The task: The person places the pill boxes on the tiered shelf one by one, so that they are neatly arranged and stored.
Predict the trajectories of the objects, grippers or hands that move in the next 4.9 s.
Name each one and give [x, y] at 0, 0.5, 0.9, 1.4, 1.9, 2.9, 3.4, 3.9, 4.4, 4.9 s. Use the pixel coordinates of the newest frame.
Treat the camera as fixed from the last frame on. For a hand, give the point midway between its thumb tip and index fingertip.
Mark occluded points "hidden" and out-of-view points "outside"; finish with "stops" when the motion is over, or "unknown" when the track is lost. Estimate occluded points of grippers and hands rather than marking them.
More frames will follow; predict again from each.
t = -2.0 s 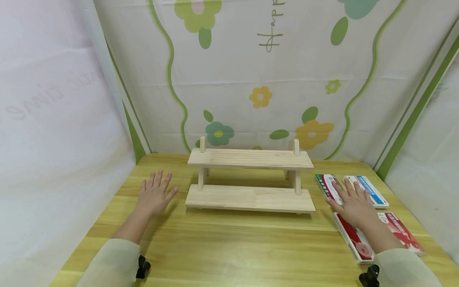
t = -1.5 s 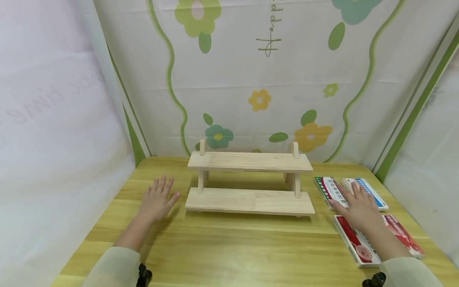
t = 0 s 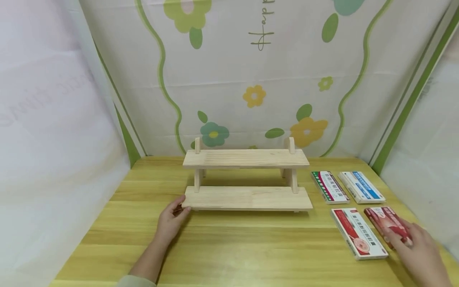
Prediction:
red pill box: [388, 226] [389, 226] [389, 226] [391, 221] [380, 198] [322, 156] [291, 148] [260, 149] [236, 150] [222, 153]
right hand: [399, 226] [403, 237] [406, 240] [411, 235] [398, 206] [336, 162] [303, 154] [270, 153] [246, 154] [231, 155]

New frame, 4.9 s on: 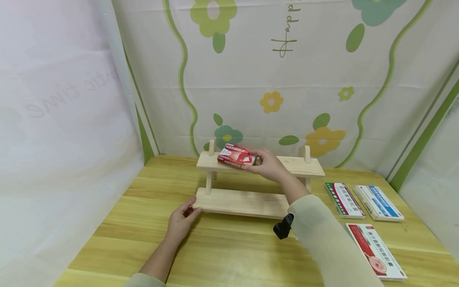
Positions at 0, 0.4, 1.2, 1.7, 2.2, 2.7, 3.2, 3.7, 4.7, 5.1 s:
right hand: [245, 159] [241, 161] [244, 161] [245, 159] [259, 158] [283, 164] [313, 175] [343, 195] [369, 236] [368, 244]

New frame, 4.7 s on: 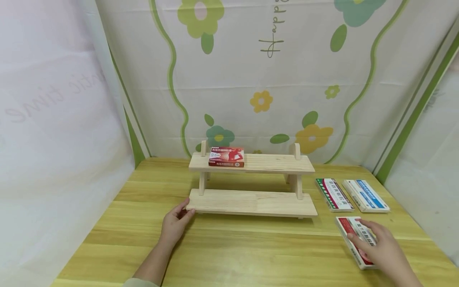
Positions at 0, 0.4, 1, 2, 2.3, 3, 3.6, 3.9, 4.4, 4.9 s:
white and red pill box: [360, 241] [360, 241] [359, 242] [350, 209] [345, 195] [309, 173] [283, 165] [275, 165] [272, 165] [271, 161]
right hand: [358, 227] [357, 236] [357, 239] [350, 207] [344, 193] [308, 171] [280, 165] [273, 165] stops

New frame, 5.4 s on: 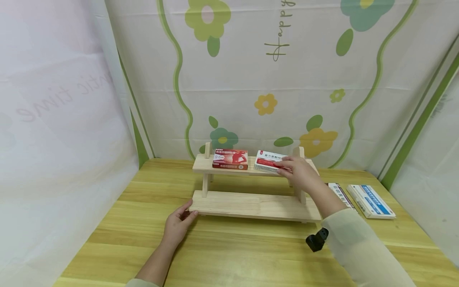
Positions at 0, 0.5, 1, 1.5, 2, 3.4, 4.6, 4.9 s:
white, green and magenta pill box: [341, 197] [341, 197] [341, 197] [341, 197] [341, 197] [340, 199] [350, 187] [353, 179]
right hand: [277, 168] [277, 166] [292, 163] [319, 170] [341, 187] [347, 208] [355, 198] [358, 188]

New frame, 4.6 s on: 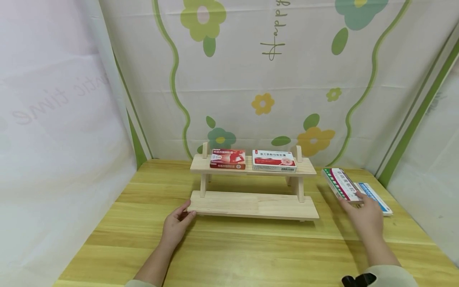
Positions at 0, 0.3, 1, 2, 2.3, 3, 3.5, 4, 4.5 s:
white, green and magenta pill box: [343, 185] [345, 177] [308, 156] [246, 175] [235, 185] [225, 201] stops
right hand: [352, 196] [355, 185] [323, 168] [263, 186] [251, 193] [239, 208] [237, 211] [238, 210] [239, 206]

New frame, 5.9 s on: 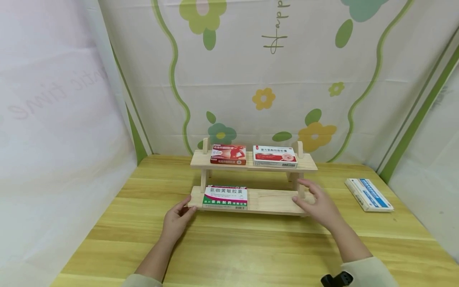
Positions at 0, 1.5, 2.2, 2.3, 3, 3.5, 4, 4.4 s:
white and blue pill box: [369, 195] [369, 195] [366, 193] [366, 193] [370, 192] [370, 185] [364, 173] [349, 166]
right hand: [297, 190] [377, 194] [378, 202] [378, 203] [382, 202] [384, 197] [378, 187] [366, 183]

